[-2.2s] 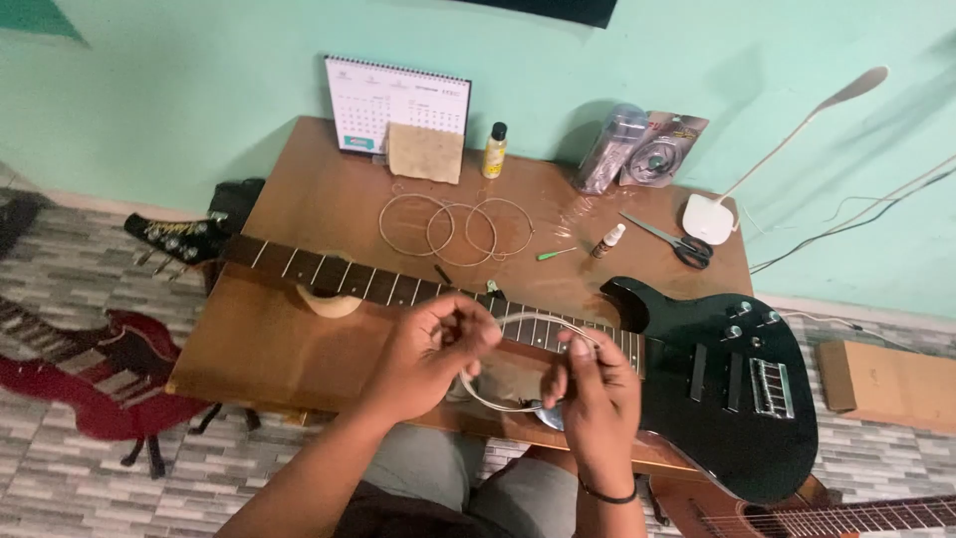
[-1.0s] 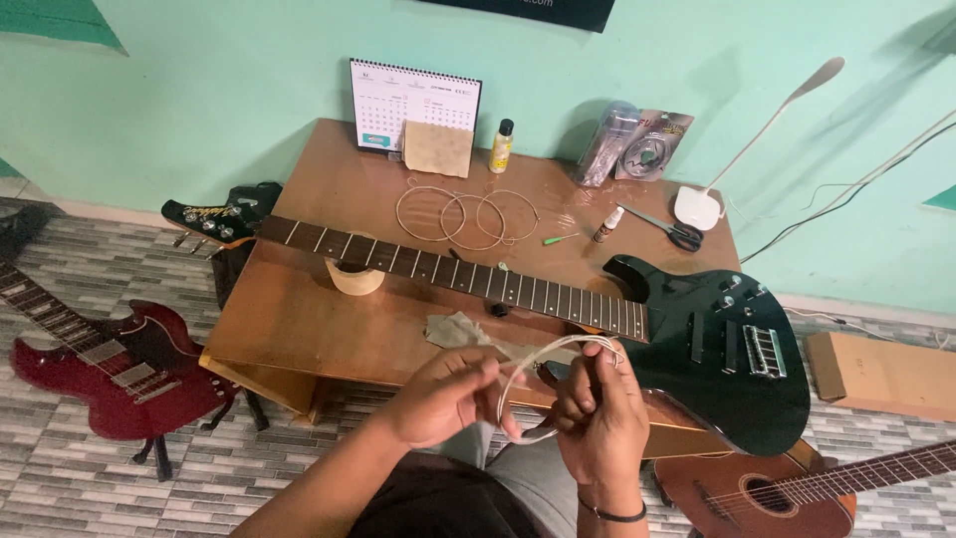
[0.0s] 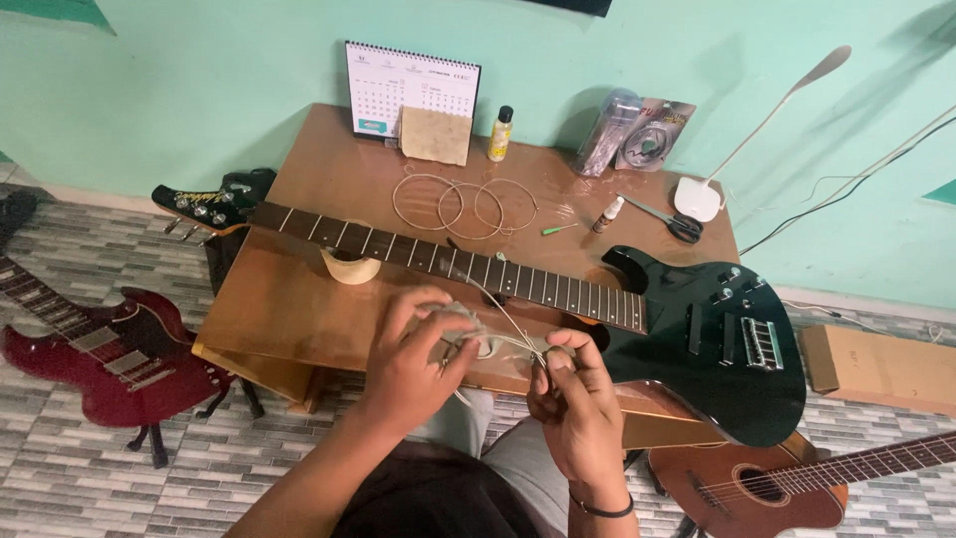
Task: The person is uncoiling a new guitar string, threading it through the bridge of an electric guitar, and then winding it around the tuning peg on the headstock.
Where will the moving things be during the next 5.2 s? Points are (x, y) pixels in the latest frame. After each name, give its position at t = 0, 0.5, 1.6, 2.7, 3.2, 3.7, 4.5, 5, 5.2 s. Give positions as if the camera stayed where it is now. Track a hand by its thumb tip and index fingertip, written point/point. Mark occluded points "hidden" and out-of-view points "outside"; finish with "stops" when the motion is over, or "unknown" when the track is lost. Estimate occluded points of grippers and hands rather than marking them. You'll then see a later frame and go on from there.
silver guitar string: (496, 347) (500, 348) (513, 367) (482, 341) (505, 369) (486, 368) (499, 393) (473, 369) (472, 352)
left hand: (475, 338)/(468, 327) (469, 335)/(484, 312) (502, 390)/(464, 404) (413, 313)/(432, 333) (460, 335)/(470, 337) (472, 340)/(458, 328) (490, 353)/(489, 363) (438, 316)/(441, 332) (435, 315)/(438, 331)
right hand: (554, 355)/(549, 345) (549, 368)/(557, 340) (578, 362)/(594, 351) (601, 359)/(618, 321) (611, 351)/(650, 313) (547, 375)/(544, 405) (547, 364)/(542, 349) (659, 360)/(606, 358) (584, 365)/(563, 368)

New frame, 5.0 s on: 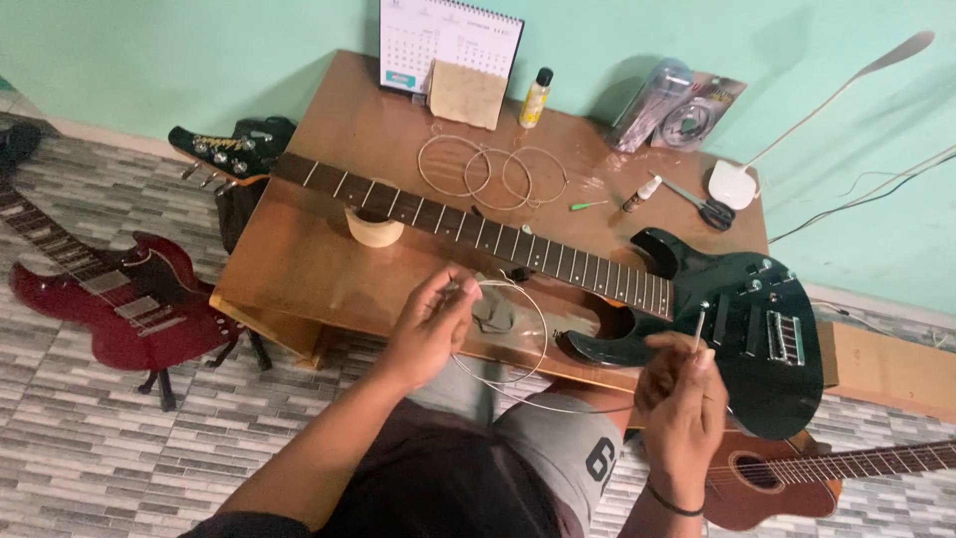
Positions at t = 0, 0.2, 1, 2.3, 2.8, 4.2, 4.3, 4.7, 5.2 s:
silver guitar string: (505, 347) (503, 329) (513, 318) (504, 315) (536, 342) (427, 314) (414, 296) (343, 258) (327, 258)
left hand: (471, 290)/(472, 306) (470, 288)/(470, 305) (487, 301)/(481, 318) (451, 280)/(463, 307) (476, 298)/(502, 316) (430, 338)/(429, 324) (406, 319)/(415, 319) (331, 276)/(339, 258) (307, 226)/(315, 222)
right hand: (703, 354)/(643, 347) (616, 351)/(590, 350) (717, 361)/(690, 374) (702, 357)/(749, 315) (550, 366)/(579, 305) (482, 279)/(473, 290) (467, 256)/(465, 269) (370, 195)/(365, 198) (332, 230)/(335, 240)

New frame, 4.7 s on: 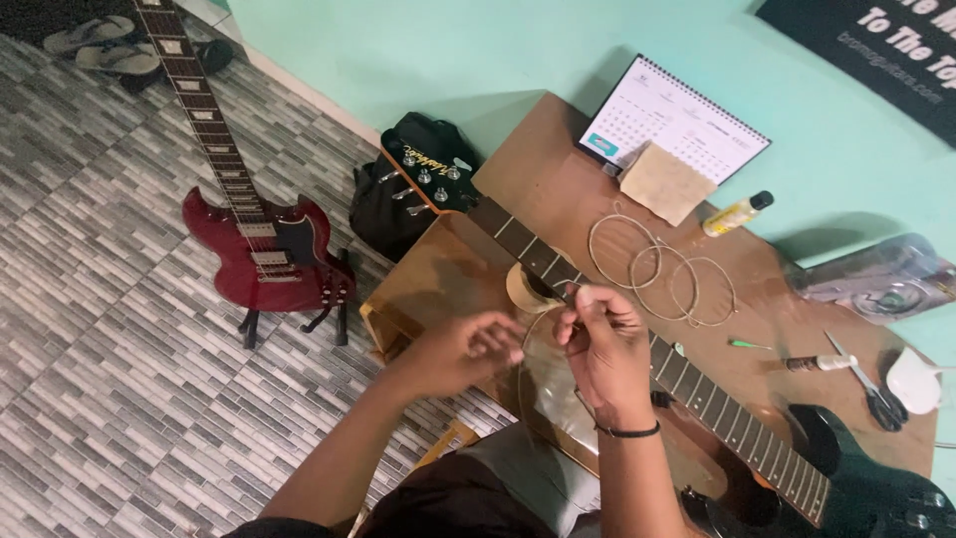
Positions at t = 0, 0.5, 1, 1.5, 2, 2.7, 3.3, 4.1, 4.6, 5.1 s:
silver guitar string: (529, 344) (525, 348) (606, 405) (782, 509) outside outside outside (766, 534) (776, 532) outside
left hand: (515, 361)/(516, 334) (524, 314)/(526, 306) (601, 451)/(616, 368) outside outside outside (687, 449)/(669, 411) (624, 407)/(622, 401) (618, 437)/(620, 425) outside
right hand: (582, 293)/(576, 294) (536, 317)/(533, 327) (628, 404)/(608, 403) outside outside outside outside outside outside outside

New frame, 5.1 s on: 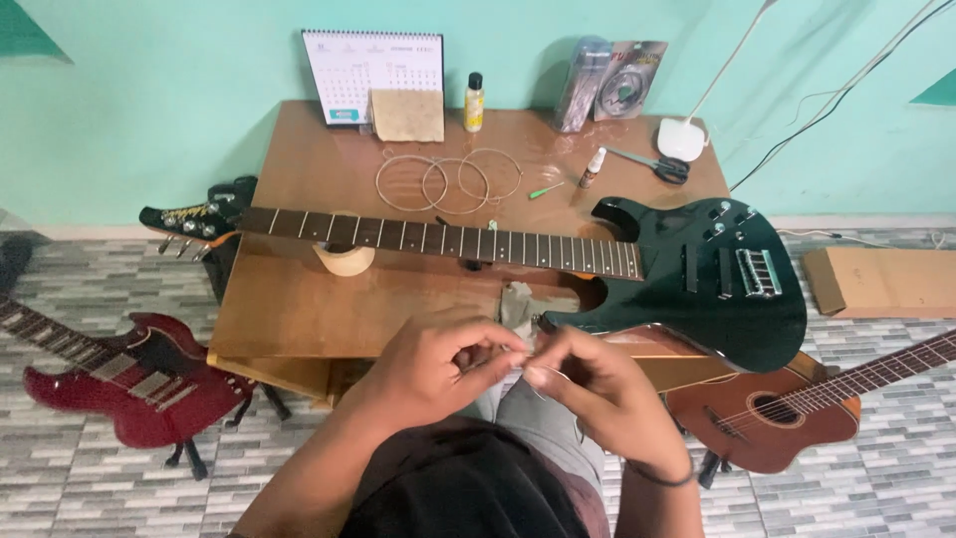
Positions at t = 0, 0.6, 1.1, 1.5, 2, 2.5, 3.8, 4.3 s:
silver guitar string: (529, 365) (655, 424) (582, 392) (631, 366) (727, 425) hidden (785, 353) (796, 325)
grey cleaning cloth: (517, 306) (506, 312) (432, 220) stops
left hand: (516, 362)/(519, 350) (506, 321)/(508, 313) (446, 268)/(429, 264) (545, 263)/(530, 293) unknown
right hand: (529, 372)/(540, 383) (677, 509)/(680, 509) (617, 409)/(616, 410) (674, 384)/(672, 392) (726, 444)/(741, 465) (701, 409)/(706, 422) (781, 345)/(782, 361) (785, 334)/(793, 345)

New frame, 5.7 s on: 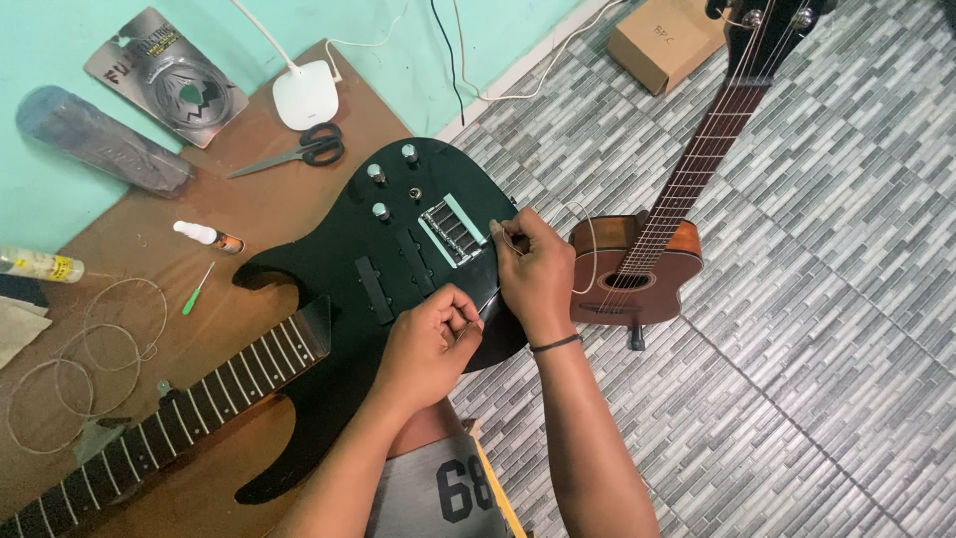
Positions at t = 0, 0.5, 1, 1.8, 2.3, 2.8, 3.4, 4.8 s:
silver guitar string: (500, 291) (494, 296) (487, 294) (474, 288) (474, 292) (477, 289) (473, 299) (495, 272)
left hand: (476, 329)/(475, 325) (471, 334)/(470, 329) (456, 336)/(454, 331) (442, 335)/(437, 333) (436, 338)/(431, 336) (450, 332)/(447, 324) (445, 360)/(444, 353) (464, 336)/(457, 335)
right hand: (495, 231)/(505, 238) (494, 233)/(504, 238) (492, 229)/(502, 230) (487, 212)/(498, 216) (491, 220)/(499, 221) (497, 208)/(510, 212) (493, 209)/(504, 210) (493, 202)/(515, 218)

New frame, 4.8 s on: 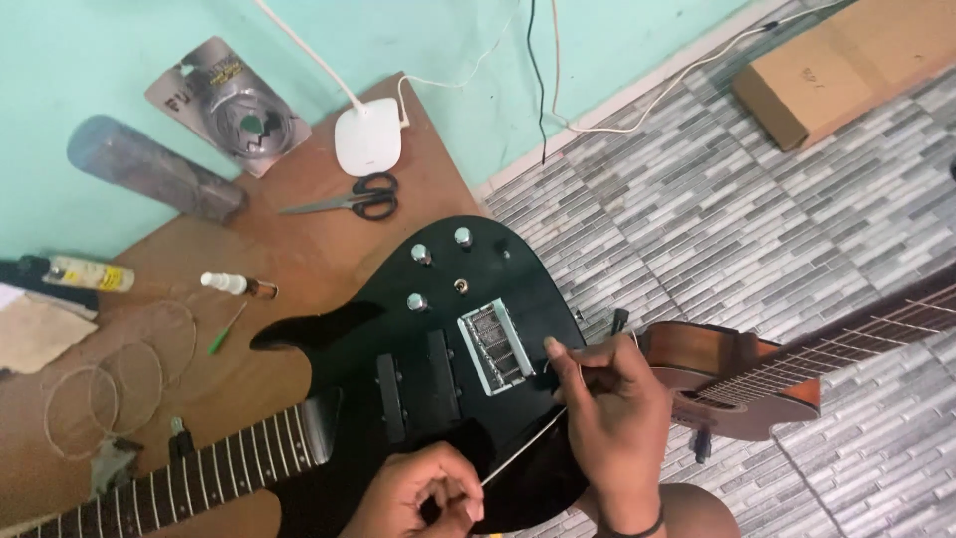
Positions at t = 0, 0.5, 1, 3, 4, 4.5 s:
silver guitar string: (538, 436) (533, 416) (547, 423) (545, 422) (534, 422) (573, 387)
left hand: (485, 502)/(477, 498) (474, 505)/(461, 477) (474, 505)/(457, 477) (450, 518)/(456, 515) outside unknown
right hand: (553, 348)/(578, 378) (539, 333)/(573, 376) (537, 359)/(571, 378) (568, 350)/(588, 383) (567, 347)/(582, 361) (555, 351)/(583, 368)

